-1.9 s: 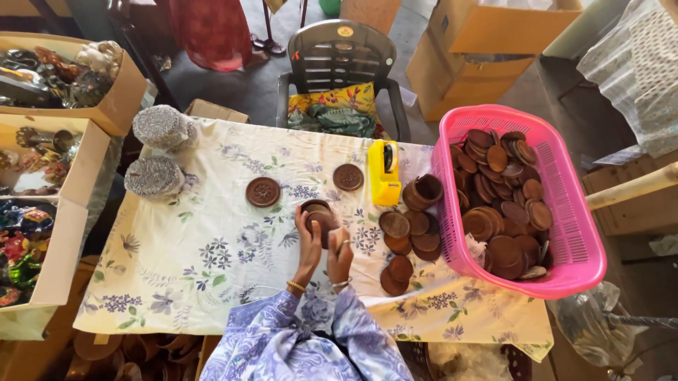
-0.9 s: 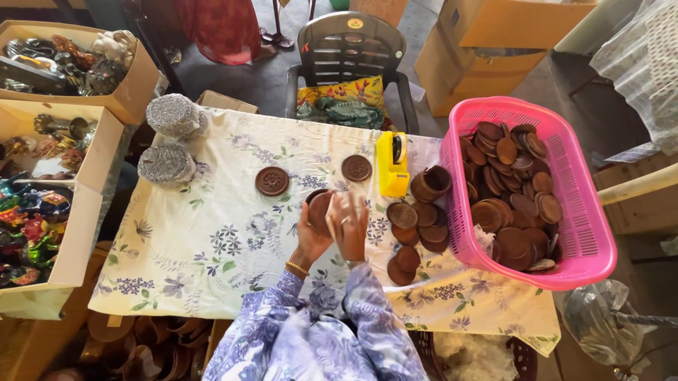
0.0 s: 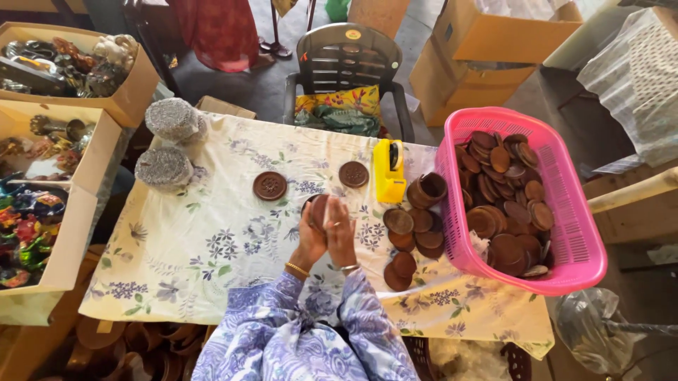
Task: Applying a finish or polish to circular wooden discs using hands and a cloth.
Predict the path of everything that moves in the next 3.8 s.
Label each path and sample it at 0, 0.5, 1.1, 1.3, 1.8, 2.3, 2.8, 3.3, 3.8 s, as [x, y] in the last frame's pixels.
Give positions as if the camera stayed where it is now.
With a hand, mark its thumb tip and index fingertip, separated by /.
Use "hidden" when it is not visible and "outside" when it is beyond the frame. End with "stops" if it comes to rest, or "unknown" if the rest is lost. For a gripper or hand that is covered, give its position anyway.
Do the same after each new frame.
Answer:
round brown wooden disc: [321, 212] [324, 222] [324, 221] [326, 222] [321, 214] [331, 216] [326, 218] [332, 224] [333, 221]
left hand: [309, 203]/[334, 196] [318, 207]/[337, 203] [319, 208]/[337, 201] [319, 208]/[341, 205] [301, 204]/[327, 198] [307, 207]/[332, 201] [303, 205]/[337, 200] [320, 205]/[334, 214] [321, 210]/[328, 219]
right hand: [329, 221]/[332, 199] [326, 227]/[326, 204] [328, 221]/[329, 199] [327, 223]/[327, 200] [325, 224]/[334, 202] [320, 228]/[323, 203] [330, 223]/[336, 202] [346, 222]/[345, 216] [352, 220]/[342, 222]

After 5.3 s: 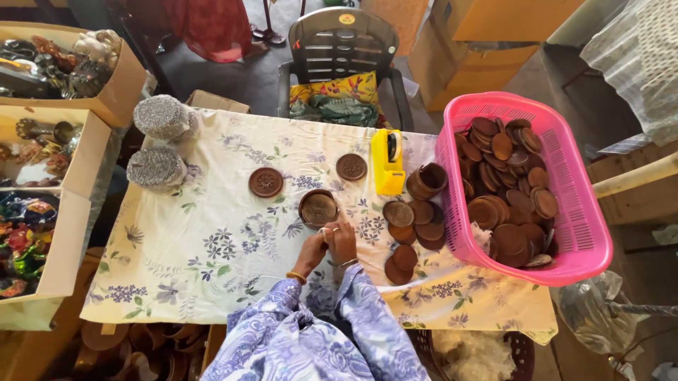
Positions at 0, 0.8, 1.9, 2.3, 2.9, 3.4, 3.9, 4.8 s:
round brown wooden disc: hidden [340, 219] [334, 215] [325, 227] [330, 237] [326, 228] [332, 235] [328, 223]
small white polishing cloth: hidden [349, 227] [338, 236] [334, 229] [344, 235] [342, 233] [344, 231] [338, 232]
left hand: [328, 241]/[328, 239] [339, 218]/[335, 210] [322, 206]/[320, 210] [321, 207]/[322, 221] [321, 220]/[327, 228] [323, 217]/[325, 226] [331, 213]/[323, 225] [318, 208]/[322, 215]
right hand: [327, 227]/[327, 227] [360, 213]/[355, 210] [350, 214]/[349, 210] [343, 211]/[335, 215] [344, 211]/[332, 215] [348, 213]/[339, 216] stops

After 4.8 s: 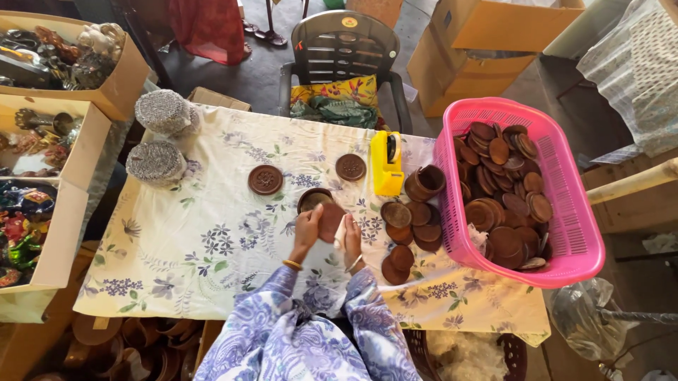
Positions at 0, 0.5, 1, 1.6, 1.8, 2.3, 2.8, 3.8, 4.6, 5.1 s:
round brown wooden disc: [331, 223] [330, 224] [331, 234] [328, 224] [325, 209] [319, 219] [306, 212] [318, 226] [330, 231] [332, 231]
small white polishing cloth: [340, 233] [340, 233] [343, 235] [337, 237] [323, 234] [333, 209] [304, 222] hidden hidden [346, 211]
left hand: [322, 208]/[325, 215] [321, 211]/[324, 218] [326, 213]/[328, 222] [326, 205]/[326, 212] [312, 196]/[319, 197] [307, 197]/[331, 196] [282, 197]/[311, 192] [309, 202]/[331, 202] [311, 206]/[342, 207] [343, 231]/[344, 223]
right hand: [350, 215]/[341, 219] [349, 215]/[338, 222] [349, 216]/[340, 223] [344, 220]/[341, 222] [326, 226]/[330, 221] [331, 219]/[334, 206] [297, 244]/[299, 219] [324, 215]/[324, 208] [333, 223]/[339, 218] [346, 218]/[347, 206]

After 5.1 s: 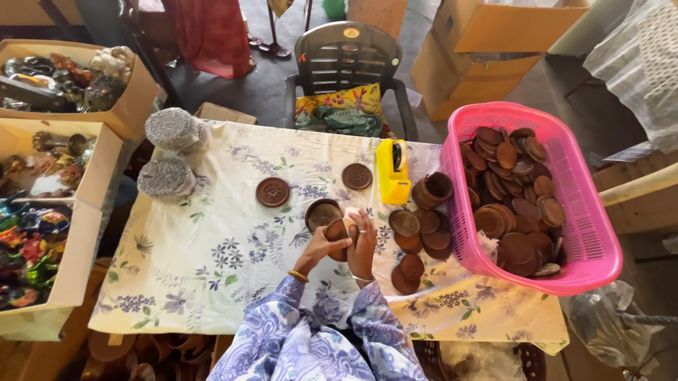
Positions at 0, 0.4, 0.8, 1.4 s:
round brown wooden disc: [338, 239] [328, 258] [327, 257] [332, 224]
small white polishing cloth: [351, 219] [332, 229] [333, 230] hidden
left hand: [349, 238]/[350, 231] [341, 246]/[335, 240] [338, 241]/[329, 243] [321, 209]/[324, 208]
right hand: [351, 226]/[352, 213] [340, 235]/[330, 223] [341, 231]/[332, 222] [346, 229]/[345, 222]

